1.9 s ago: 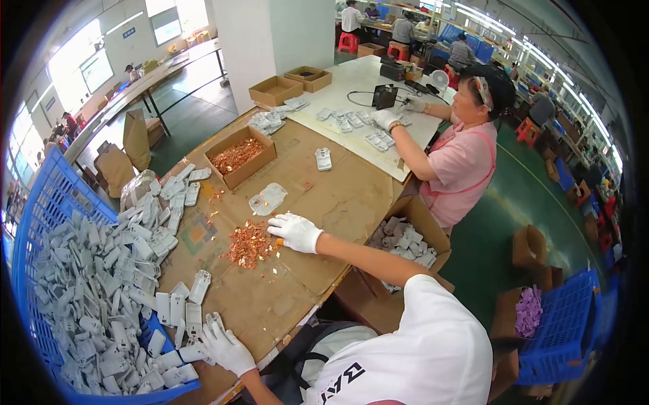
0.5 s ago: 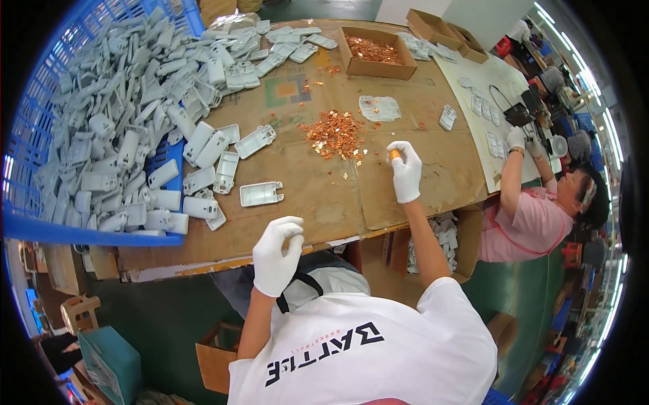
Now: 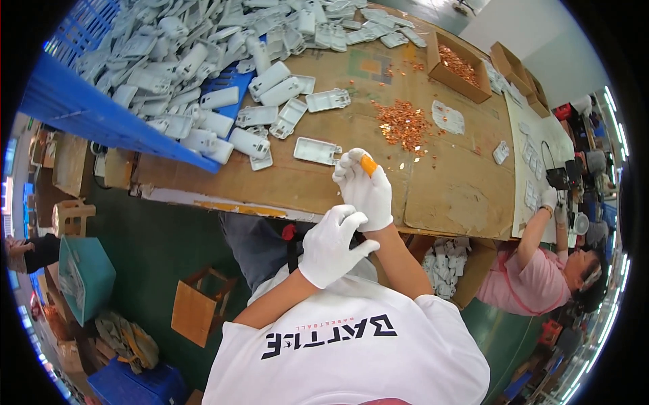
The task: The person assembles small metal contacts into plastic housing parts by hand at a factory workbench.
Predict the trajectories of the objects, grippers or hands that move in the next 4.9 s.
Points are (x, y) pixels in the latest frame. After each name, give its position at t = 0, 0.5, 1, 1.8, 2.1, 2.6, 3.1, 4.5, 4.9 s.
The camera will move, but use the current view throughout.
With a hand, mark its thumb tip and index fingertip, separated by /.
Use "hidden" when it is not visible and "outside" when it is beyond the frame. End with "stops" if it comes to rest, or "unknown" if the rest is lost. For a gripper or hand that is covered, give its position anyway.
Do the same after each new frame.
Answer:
white plastic housing: (288, 117) (288, 117) (288, 117) (288, 117) (288, 117) (288, 117) (288, 117) (303, 121) (318, 161)
left hand: (370, 243)/(361, 220) (335, 236)/(330, 228) (301, 218)/(303, 206) (339, 251)/(343, 242) (319, 255)/(320, 254) (290, 227)/(288, 225) (279, 226)/(279, 222) (293, 123)/(298, 120) (318, 173)/(317, 164)
right hand: (368, 159)/(353, 155) (327, 176)/(316, 172) (307, 206)/(297, 197) (314, 203)/(302, 192) (335, 192)/(325, 186) (415, 157)/(410, 147) (405, 145)/(400, 137) (374, 134)/(377, 123) (335, 171)/(333, 161)

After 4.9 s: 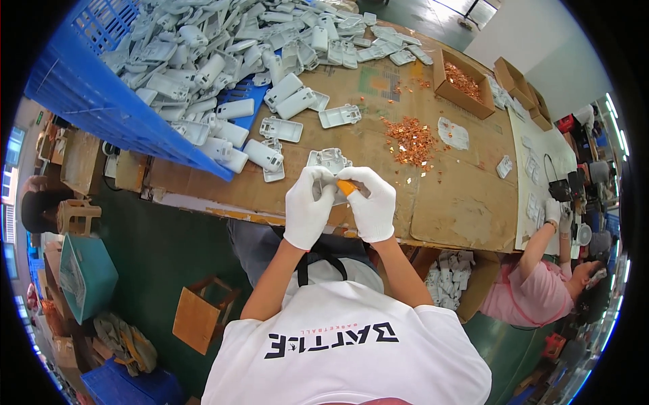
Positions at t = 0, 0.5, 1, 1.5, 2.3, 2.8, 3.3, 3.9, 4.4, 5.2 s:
white plastic housing: (329, 174) (332, 189) (339, 208) (344, 272) (338, 269) (422, 220) (488, 171) stops
white plastic housing: (264, 155) (264, 155) (264, 155) (264, 155) (264, 155) (265, 152) (303, 167) (332, 186) (339, 245) (342, 270)
white plastic housing: (274, 169) (274, 169) (274, 169) (274, 169) (274, 169) (289, 176) (303, 181) (306, 170) stops
left hand: (328, 186)/(327, 177) (329, 196)/(317, 165) (337, 211)/(335, 190) (341, 271)/(342, 262) (337, 265)/(337, 257) (284, 171)/(278, 148) (289, 172)/(305, 152) (328, 198)/(326, 169) (335, 244)/(334, 231) (333, 268)/(337, 259)
right hand: (344, 185)/(342, 174) (340, 188)/(343, 178) (347, 203)/(342, 188) (348, 272)/(344, 260) (340, 277)/(341, 255) (477, 164)/(480, 150) (443, 163)/(442, 158) (343, 200)/(345, 189) (343, 243)/(340, 228) (347, 279)/(343, 265)

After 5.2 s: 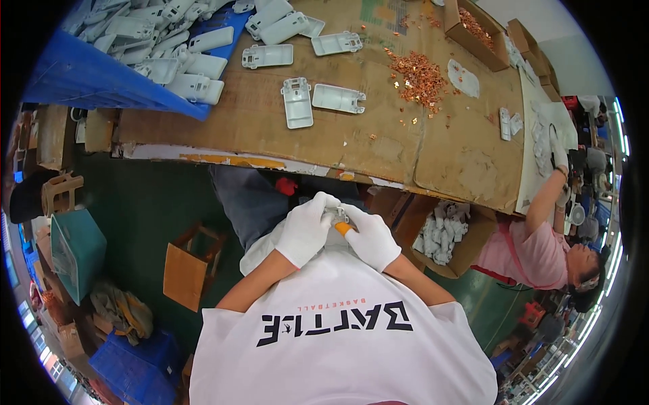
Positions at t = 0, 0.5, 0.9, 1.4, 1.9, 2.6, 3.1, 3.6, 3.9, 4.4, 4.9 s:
white plastic housing: (338, 217) (330, 222) (499, 125) (508, 125) stops
white plastic housing: (297, 102) (297, 102) (304, 99) (303, 136) (337, 200) (338, 218) (333, 214) (321, 220) (493, 131) (499, 128) (499, 128)
white plastic housing: (268, 56) (268, 56) (268, 56) (268, 56) (268, 56) (268, 56) (268, 56) (268, 56) (277, 51) (281, 93) (286, 105)
left hand: (327, 214)/(332, 203) (324, 218)/(325, 208) (301, 101)/(285, 74) (301, 132)/(297, 102) (335, 198)/(333, 169) (334, 219)/(335, 200) (326, 208)/(328, 200) (318, 211)/(317, 200) (302, 70)/(293, 43) (283, 90)/(280, 76) (283, 105)/(280, 86)
right hand: (343, 228)/(338, 211) (336, 227)/(335, 218) (498, 125)/(503, 117) (429, 117)/(431, 112) (404, 145)/(400, 140) (343, 213)/(340, 202) (339, 223)/(336, 202) (335, 218)/(331, 204) (495, 130)/(498, 122) (443, 115)/(441, 109) (441, 118)/(441, 113)

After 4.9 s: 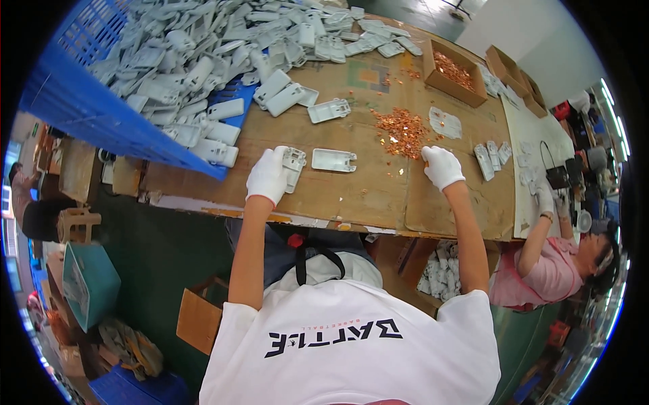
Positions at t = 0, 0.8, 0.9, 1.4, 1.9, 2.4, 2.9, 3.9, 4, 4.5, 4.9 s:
white plastic housing: (291, 168) (341, 243) (342, 254) (336, 270) (333, 267) (470, 163) stops
white plastic housing: (329, 110) (329, 110) (329, 110) (329, 110) (329, 110) (335, 107) (323, 181) (337, 265) (340, 265) stops
left hand: (288, 168)/(285, 152) (333, 248)/(335, 224) (335, 259)/(340, 236) (329, 267)/(333, 257) (330, 266)/(329, 259) (332, 119)/(330, 99) (329, 175)/(329, 150) (338, 264)/(335, 243) (340, 266)/(337, 244) (342, 275)/(339, 253) (341, 275)/(342, 257)
right hand: (428, 164)/(427, 160) (342, 237)/(345, 221) (343, 252)/(342, 243) (343, 270)/(340, 262) (341, 273)/(331, 256) (475, 156)/(483, 143) (405, 162)/(400, 158) (414, 169)/(405, 162) (371, 239)/(358, 232) (350, 259)/(344, 247) (349, 265)/(352, 257)

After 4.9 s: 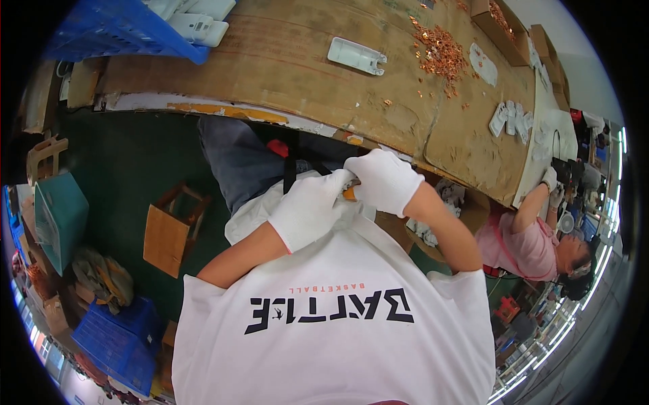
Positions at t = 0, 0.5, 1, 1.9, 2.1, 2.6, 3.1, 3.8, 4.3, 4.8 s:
white plastic housing: (347, 190) (343, 187) (342, 192) (338, 194) (339, 200) (339, 192) (514, 109) (519, 111) stops
white plastic housing: outside outside outside outside outside outside outside (303, 54) (365, 94) (341, 122)
left hand: (342, 201)/(346, 178) (345, 201)/(341, 182) (337, 202)/(340, 175) (337, 207)/(337, 180) (336, 207)/(336, 185) (332, 186)/(335, 179) outside (297, 55)/(299, 15) (362, 93)/(365, 60) (344, 130)/(342, 106)
right hand: (352, 190)/(355, 180) (353, 187)/(353, 174) (347, 192)/(346, 173) (345, 195)/(341, 180) (345, 200)/(343, 191) (343, 210)/(342, 184) (514, 115)/(522, 106) (439, 89)/(437, 84) (415, 86)/(416, 73) (345, 117)/(351, 93)

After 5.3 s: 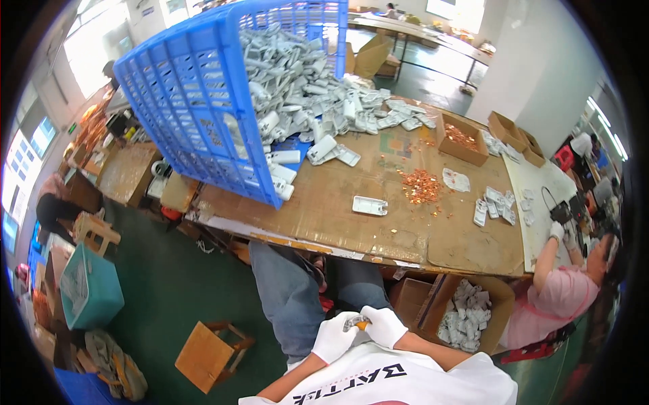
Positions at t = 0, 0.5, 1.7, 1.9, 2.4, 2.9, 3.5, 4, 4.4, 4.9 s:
white plastic housing: (357, 324) (363, 324) (484, 194) stops
white plastic housing: (321, 149) (321, 149) (325, 157) (329, 159) (339, 170) (349, 204) (371, 229) (380, 277) (382, 286) (378, 280)
white plastic housing: (328, 156) (328, 156) (330, 164) (330, 166) (342, 164) (332, 163) stops
left hand: (356, 324)/(358, 313) (360, 322)/(364, 316) (321, 170)/(317, 148) (331, 174)/(323, 152) (329, 182)/(329, 171) (343, 216)/(345, 211) (370, 238)/(365, 220) (380, 286)/(375, 269) (376, 288)/(379, 280) (373, 285)/(375, 278)
right hand: (365, 320)/(363, 318) (366, 328)/(367, 325) (442, 216)/(438, 207) (439, 217)/(438, 212) (443, 218)/(443, 212) (363, 207)/(362, 198) (373, 229)/(378, 213) (381, 274)/(378, 265) (386, 296)/(383, 271) (380, 291)/(379, 270)

